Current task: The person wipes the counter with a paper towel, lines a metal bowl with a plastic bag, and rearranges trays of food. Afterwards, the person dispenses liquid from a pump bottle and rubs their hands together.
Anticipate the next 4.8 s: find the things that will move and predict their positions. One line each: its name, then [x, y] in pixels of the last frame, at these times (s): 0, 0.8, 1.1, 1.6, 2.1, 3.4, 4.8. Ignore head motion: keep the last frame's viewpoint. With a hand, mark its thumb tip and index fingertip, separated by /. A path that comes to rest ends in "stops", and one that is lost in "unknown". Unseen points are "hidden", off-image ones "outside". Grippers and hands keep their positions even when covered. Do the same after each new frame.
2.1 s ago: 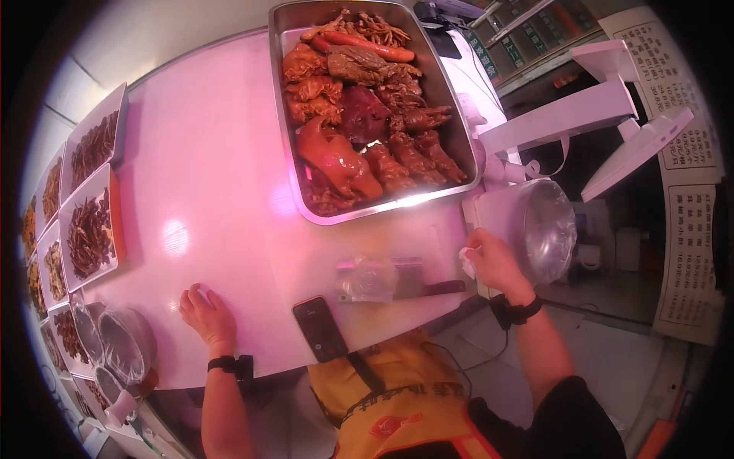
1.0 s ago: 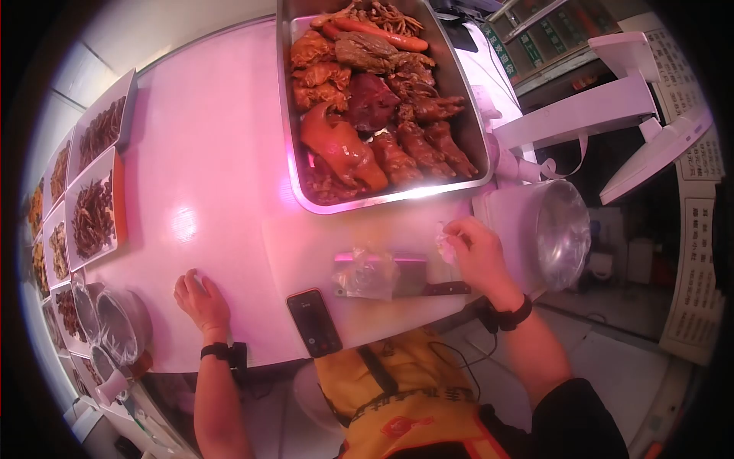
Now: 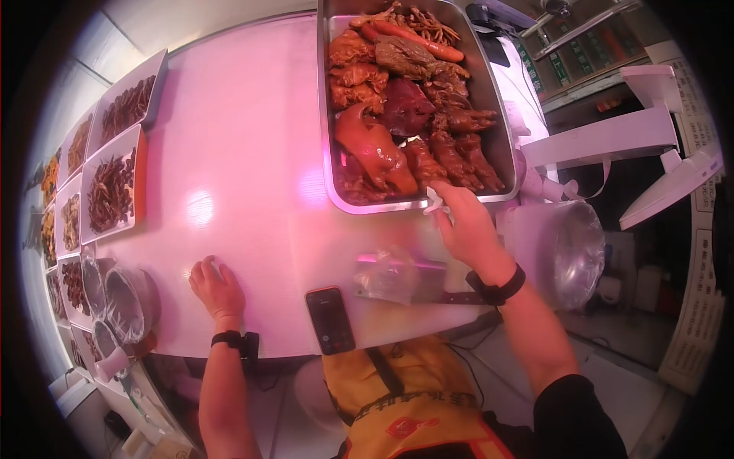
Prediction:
crumpled white paper towel: [435, 202] [436, 209] [364, 202] [488, 247] [487, 266] stops
left hand: [220, 266]/[212, 258] [220, 267]/[211, 258] [221, 266]/[211, 257] [219, 269]/[211, 260] [300, 434]/[299, 429] [196, 442]/[203, 446] unknown
right hand: [442, 211]/[436, 198] [432, 213]/[432, 199] [380, 217]/[376, 207] [497, 251]/[497, 242] [486, 336]/[484, 327] [328, 402]/[334, 397] [119, 293]/[124, 285]

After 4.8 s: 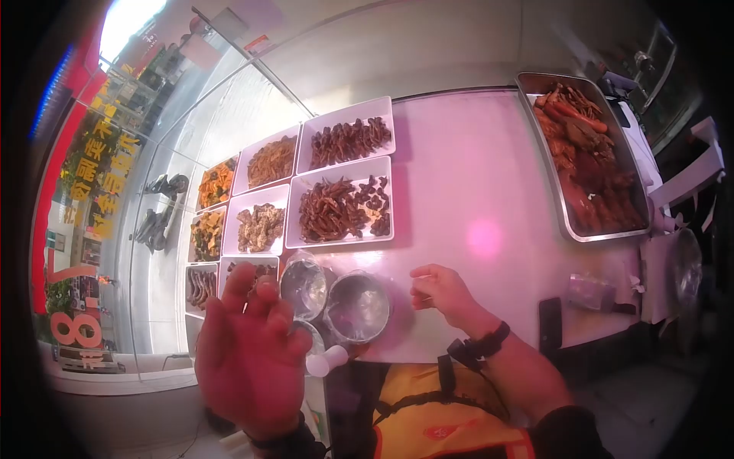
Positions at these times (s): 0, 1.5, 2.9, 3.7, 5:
white tray of braised strips and small dark pieces: [341, 205] [444, 205] stops
left hand: [202, 309]/[244, 268] [335, 169]/[334, 167] [352, 147]/[350, 149] [376, 120]/[377, 121] [603, 256]/[599, 254]
right hand: [415, 284]/[413, 280] [510, 231]/[505, 227] [497, 276]/[490, 278] [515, 315]/[508, 312] [618, 354]/[616, 349]

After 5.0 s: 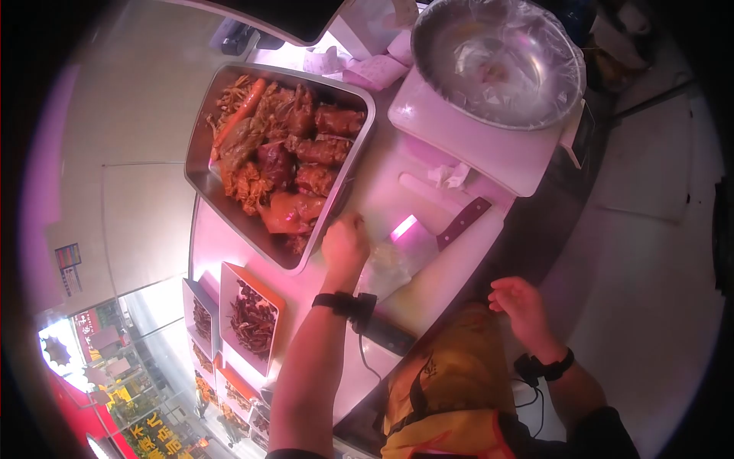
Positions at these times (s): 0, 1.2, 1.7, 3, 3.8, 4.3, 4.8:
crumpled white paper towel: [448, 176] [414, 319] [451, 135] [414, 180] stops
white tray of braised strips and small dark pieces: [251, 318] [251, 318] [251, 318] [273, 291] [251, 302] stops
white tray with a row of dark braised meat: [202, 317] [202, 317] [202, 317] [202, 317] [204, 318] [207, 288] [210, 251]
left hand: [358, 220]/[359, 218] [379, 363]/[380, 354] [243, 389]/[250, 388] [211, 328]/[224, 323] [206, 363]/[217, 356] [210, 337]/[215, 334] [209, 306]/[213, 305]
right hand: [500, 293]/[494, 286] [390, 350]/[383, 341] [440, 151]/[439, 149] [288, 296]/[294, 285] [210, 320]/[211, 320] [210, 284]/[210, 283] [218, 243]/[219, 240]

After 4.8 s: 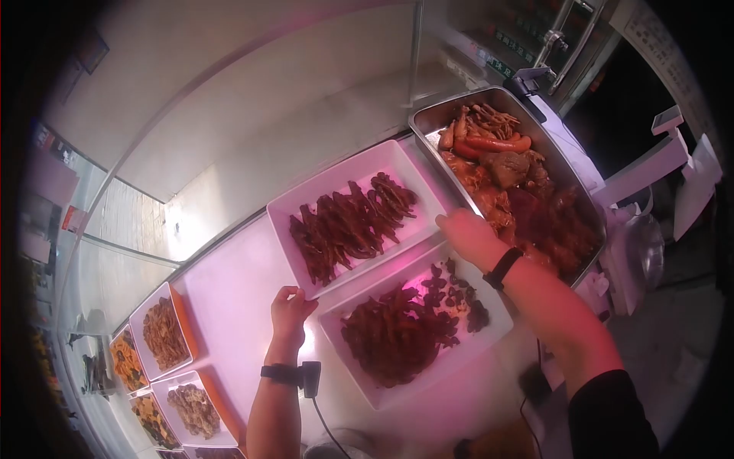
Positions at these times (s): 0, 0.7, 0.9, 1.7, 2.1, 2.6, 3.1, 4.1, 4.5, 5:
white tray of braised strips and small dark pieces: [414, 322] [414, 322] [414, 322] [414, 322] [416, 322] [370, 337] stops
white tray with a row of dark braised meat: [353, 220] [367, 211] [364, 213] stops
left hand: [299, 289]/[303, 292] [312, 277]/[313, 280] [312, 279]/[312, 282] [280, 290]/[281, 290] [306, 318]/[311, 322] [269, 329]/[278, 332] [255, 347]/[268, 341] unknown
right hand: [450, 232]/[447, 229] [459, 225]/[457, 222] [459, 224]/[456, 222] [482, 267]/[474, 241] [499, 291]/[491, 281] [457, 321]/[456, 306] [564, 410]/[557, 402] outside/[553, 454] outside [597, 423]/[596, 420]

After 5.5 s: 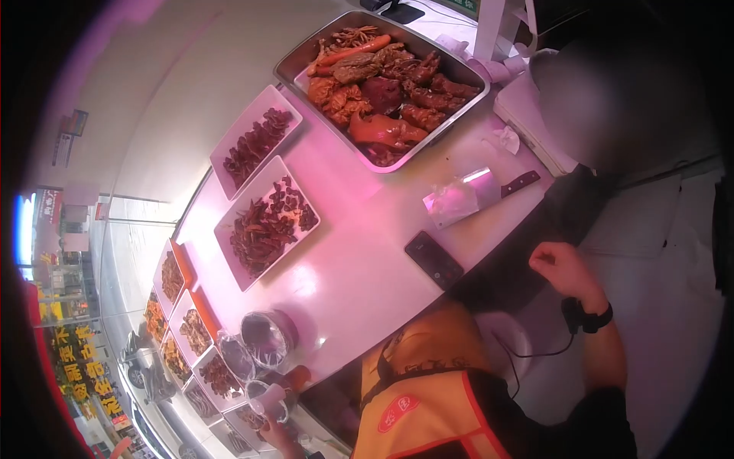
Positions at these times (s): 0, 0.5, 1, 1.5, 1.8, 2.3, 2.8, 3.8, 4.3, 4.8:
pump bottle of amber liquid with white top: [279, 392] [271, 392] [261, 408] [241, 356] [261, 299] [286, 277] [288, 266] [283, 268] [267, 284] [264, 287]
left hand: [268, 413]/[272, 421] [262, 393]/[260, 397] [260, 398]/[252, 398] [246, 351]/[241, 343] [264, 305]/[261, 294] [302, 312]/[298, 291] [299, 301]/[301, 291] [293, 309]/[297, 296] [285, 313]/[288, 301] [283, 306]/[284, 294]
right hand: [535, 263]/[537, 264] [398, 327]/[404, 319] [329, 347]/[331, 335] [258, 364]/[240, 330] [258, 314]/[250, 274] [260, 287]/[264, 263] [264, 277]/[272, 258] [261, 282]/[269, 263] [247, 298]/[246, 279] [244, 299]/[237, 279]

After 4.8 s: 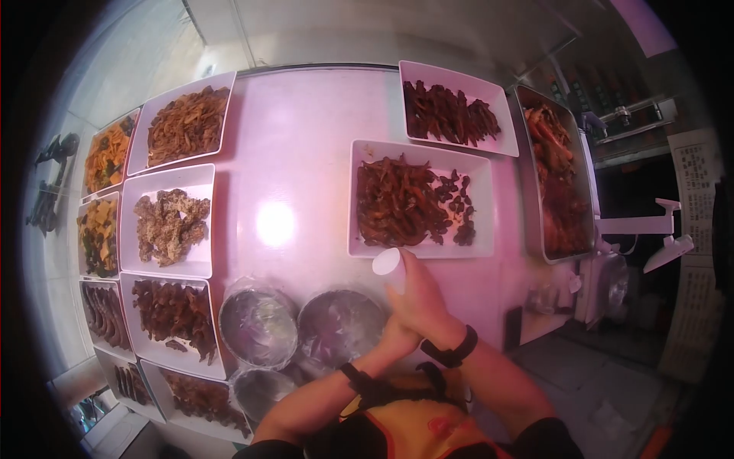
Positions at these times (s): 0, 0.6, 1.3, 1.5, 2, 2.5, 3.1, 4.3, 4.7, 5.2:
pump bottle of amber liquid with white top: [392, 271] [399, 247] [404, 217] [399, 212] [409, 198] [425, 195] [434, 220] [460, 203] [457, 206] [455, 201]
left hand: [431, 317]/[427, 300] [437, 297]/[431, 277] [438, 269]/[431, 254] [439, 266]/[431, 251] [436, 260]/[423, 246] [446, 265]/[428, 251] [455, 285]/[441, 270] [472, 270]/[464, 256] [465, 272]/[451, 253] [470, 263]/[444, 246]
right hand: [389, 282]/[400, 253] [393, 261]/[403, 231] [392, 230]/[406, 207] [389, 224]/[405, 201] [393, 208]/[410, 188] [412, 205]/[426, 189] [422, 228]/[438, 206] [453, 212]/[464, 197] [450, 213]/[462, 197] [441, 206]/[455, 195]

